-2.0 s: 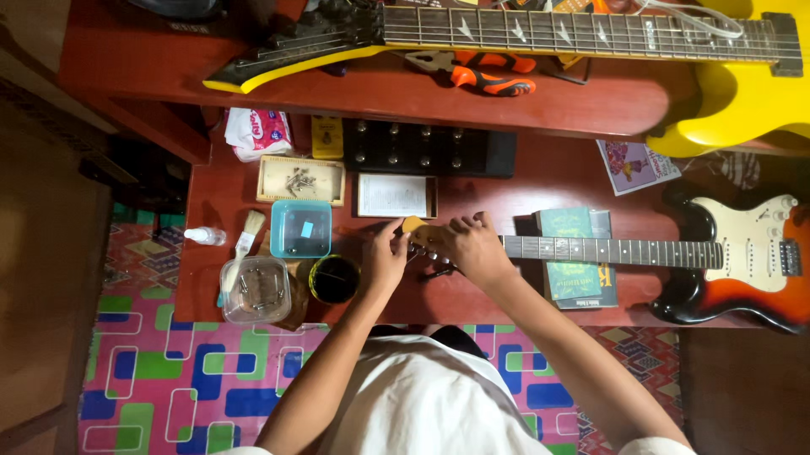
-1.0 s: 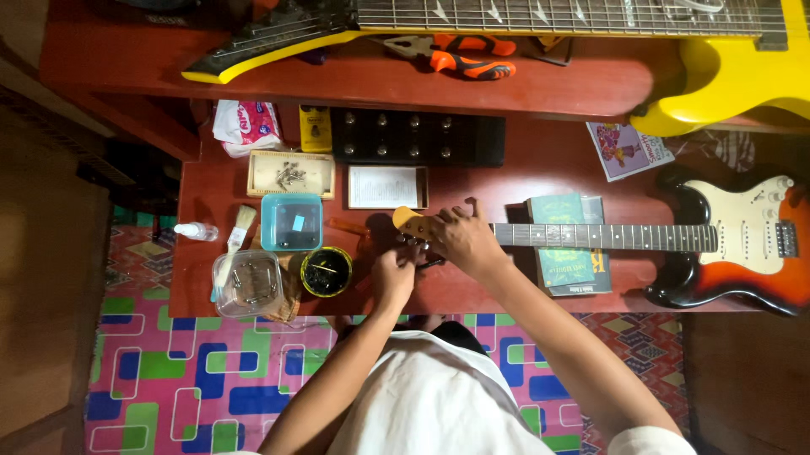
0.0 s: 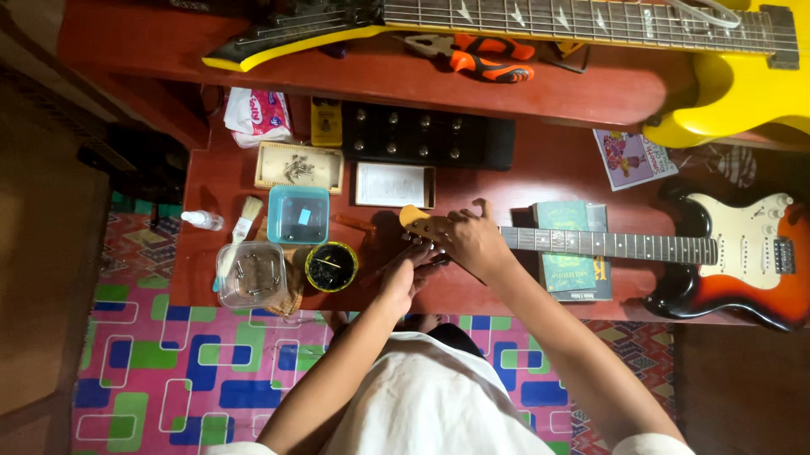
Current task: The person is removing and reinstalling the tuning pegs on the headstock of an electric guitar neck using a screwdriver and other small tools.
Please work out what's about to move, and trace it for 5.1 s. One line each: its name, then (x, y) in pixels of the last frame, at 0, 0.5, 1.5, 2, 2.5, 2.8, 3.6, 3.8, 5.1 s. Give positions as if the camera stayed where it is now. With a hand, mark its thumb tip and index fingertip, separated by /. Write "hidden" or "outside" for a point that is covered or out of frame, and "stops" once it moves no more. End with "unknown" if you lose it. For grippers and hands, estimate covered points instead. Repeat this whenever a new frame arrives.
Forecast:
black Y-shaped socket wrench: (438, 263) (438, 263) (438, 263) (438, 263) (438, 263) (454, 273) (501, 301) (513, 302) (469, 256)
left hand: (431, 246)/(433, 244) (422, 248)/(427, 246) (421, 251)/(430, 247) (424, 250)/(430, 246) (447, 241)/(441, 235) (443, 240)/(442, 238) (441, 240)/(439, 237) (439, 243)/(437, 234) (435, 235)/(437, 233)
right hand: (439, 237)/(442, 234) (439, 233)/(438, 230) (435, 234)/(441, 232) (437, 238)/(445, 232) (481, 290)/(488, 272) (475, 278)/(476, 264) (487, 306)/(486, 310) (501, 300)/(497, 308) (477, 249)/(468, 254)

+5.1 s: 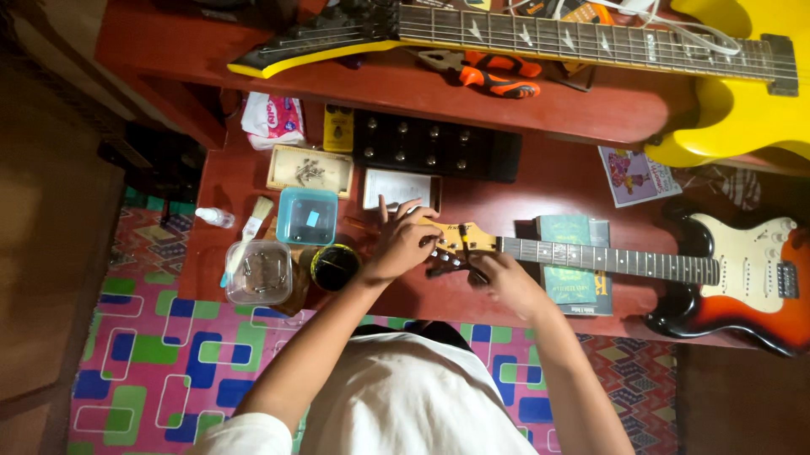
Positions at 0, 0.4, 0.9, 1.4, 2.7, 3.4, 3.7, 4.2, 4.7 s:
black Y-shaped socket wrench: (468, 260) (485, 240) (477, 238) (447, 227) (453, 216) (478, 237) (468, 244) (453, 250) (458, 215)
left hand: (437, 241)/(439, 239) (439, 250)/(442, 241) (439, 242)/(442, 243) (443, 202)/(440, 199) (470, 260)/(440, 243) (435, 236)/(446, 231) (455, 200)/(468, 202) (489, 203)/(497, 195) (452, 241)/(432, 247)
right hand: (477, 255)/(468, 260) (478, 250)/(467, 263) (458, 240)/(467, 256) (453, 235)/(465, 247) (434, 227)/(455, 250) (477, 221)/(500, 243) (476, 264)/(483, 272) (469, 251)/(476, 255) (432, 229)/(440, 229)

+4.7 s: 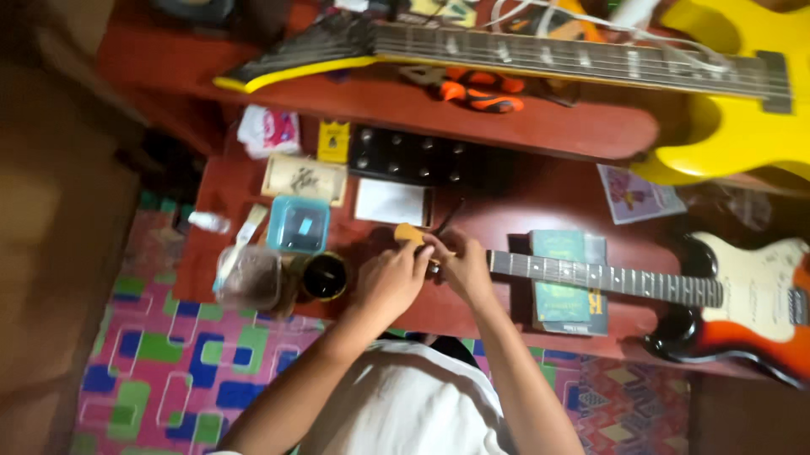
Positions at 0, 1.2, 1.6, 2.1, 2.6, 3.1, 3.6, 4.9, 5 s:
black Y-shaped socket wrench: (440, 230) (429, 268) (457, 237) (440, 252) (446, 255) (436, 251) (428, 250) (402, 277) (363, 242)
left hand: (432, 256)/(415, 261) (468, 201)/(452, 213) (453, 228)/(433, 219) (436, 269)/(427, 266) (424, 210)/(423, 237) (416, 208)/(405, 206) (439, 268)/(447, 275) (406, 227)/(377, 248) (358, 224)/(343, 254)
right hand: (414, 243)/(424, 243) (424, 290)/(437, 267) (444, 235)/(451, 243) (438, 220)/(447, 208) (456, 251)/(466, 262) (446, 282)/(449, 260) (425, 294)/(429, 291) (441, 288)/(439, 307) (446, 266)/(445, 272)

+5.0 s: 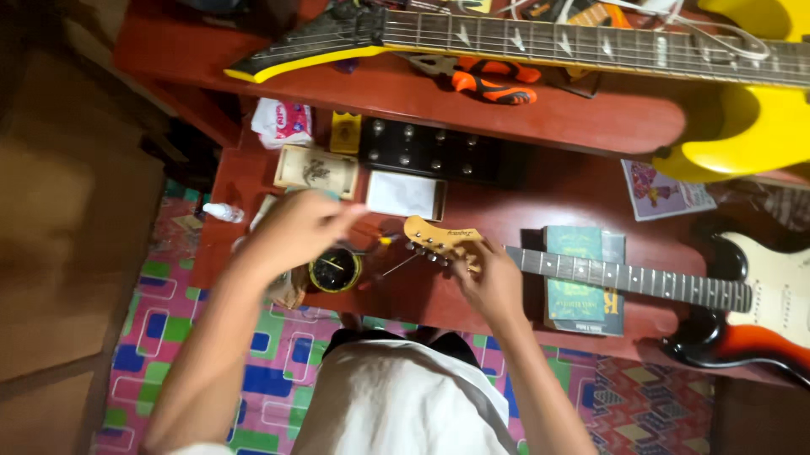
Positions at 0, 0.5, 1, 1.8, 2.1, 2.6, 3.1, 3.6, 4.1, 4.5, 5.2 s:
black Y-shaped socket wrench: (370, 235) (367, 288) (410, 299) (419, 306) (415, 289) (410, 269) (420, 278) stops
small metal tuner bushing nut: hidden hidden hidden hidden hidden (304, 214) (387, 260) (419, 256) (420, 253) (434, 255) (462, 275)
left hand: (365, 217)/(350, 247) (344, 257)/(348, 286) (395, 296)/(399, 328) (311, 229)/(316, 233) (321, 239)/(315, 239) (313, 222)/(314, 220) (382, 257)/(393, 256) (417, 260)/(423, 256) (415, 261)/(418, 254) (422, 262)/(430, 248) (411, 253)/(413, 244)
right hand: (455, 259)/(455, 265) (440, 258)/(448, 249) (430, 322)/(426, 311) (434, 326)/(434, 317) (427, 309)/(428, 306) (423, 282)/(428, 278) (415, 288)/(429, 266) (410, 267)/(417, 263) (417, 273)/(423, 265) (421, 268)/(427, 260) (461, 286)/(468, 278)

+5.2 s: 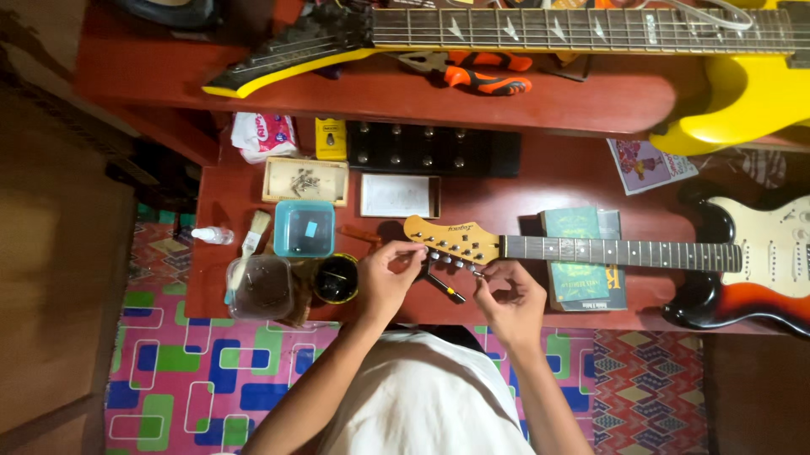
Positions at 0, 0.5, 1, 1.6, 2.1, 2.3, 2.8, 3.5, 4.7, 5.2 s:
black Y-shaped socket wrench: (428, 276) (428, 276) (428, 276) (428, 276) (428, 276) (428, 276) (428, 276) (428, 276) (463, 279) (493, 291)
small metal tuner bushing nut: (478, 270) (483, 274) (471, 271) (482, 278) (431, 237) hidden hidden hidden hidden hidden
small metal washer: (423, 249) (450, 295) (425, 250) (431, 238) hidden hidden hidden hidden hidden hidden
left hand: (424, 255)/(425, 246) (448, 306)/(450, 310) (424, 254)/(429, 248) (431, 241)/(434, 238) (423, 249)/(424, 241) (421, 249)/(421, 245) (424, 249)/(419, 250) (437, 247)/(430, 247) (440, 245)/(442, 230) (438, 242)/(436, 237)
right hand: (478, 282)/(484, 274) (483, 284)/(489, 278) (469, 278)/(472, 270) (485, 287)/(487, 278) (440, 244)/(438, 237) (432, 245)/(432, 236) (437, 244)/(442, 240) (448, 251)/(452, 239) (468, 293)/(464, 278) (494, 313)/(490, 292)

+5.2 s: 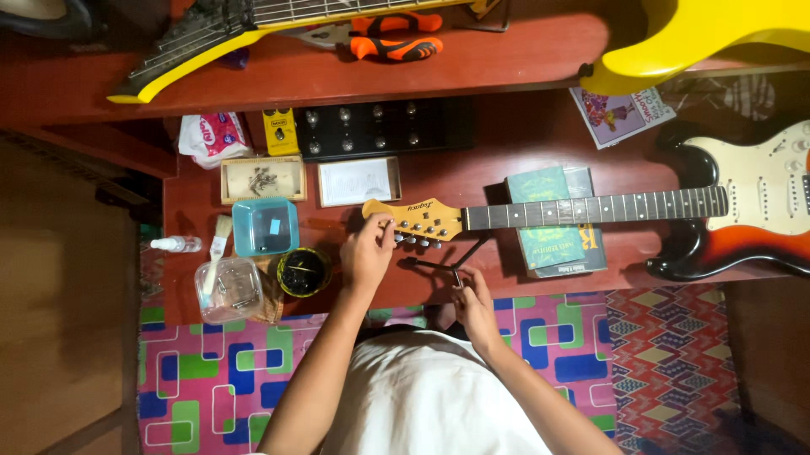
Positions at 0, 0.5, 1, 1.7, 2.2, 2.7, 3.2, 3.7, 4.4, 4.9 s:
black Y-shaped socket wrench: (453, 268) (454, 250) (445, 229) (427, 220) (405, 200) (409, 208) (406, 208) (401, 209) (375, 213) (356, 194)
left hand: (392, 225)/(390, 220) (389, 225)/(390, 222) (386, 226)/(385, 220) (389, 227)/(384, 219) (386, 228)/(380, 221) (382, 230)/(381, 226) (381, 228)/(385, 225) (370, 230)/(371, 232) (352, 170)/(348, 198) (345, 168)/(343, 196)
right hand: (459, 290)/(455, 269) (457, 261)/(457, 245) (447, 238)/(450, 229) (431, 226)/(434, 216) (403, 202)/(410, 203) (408, 211)/(415, 209) (408, 217)/(412, 217) (400, 214)/(407, 214) (382, 227)/(371, 223) (352, 217)/(355, 211)

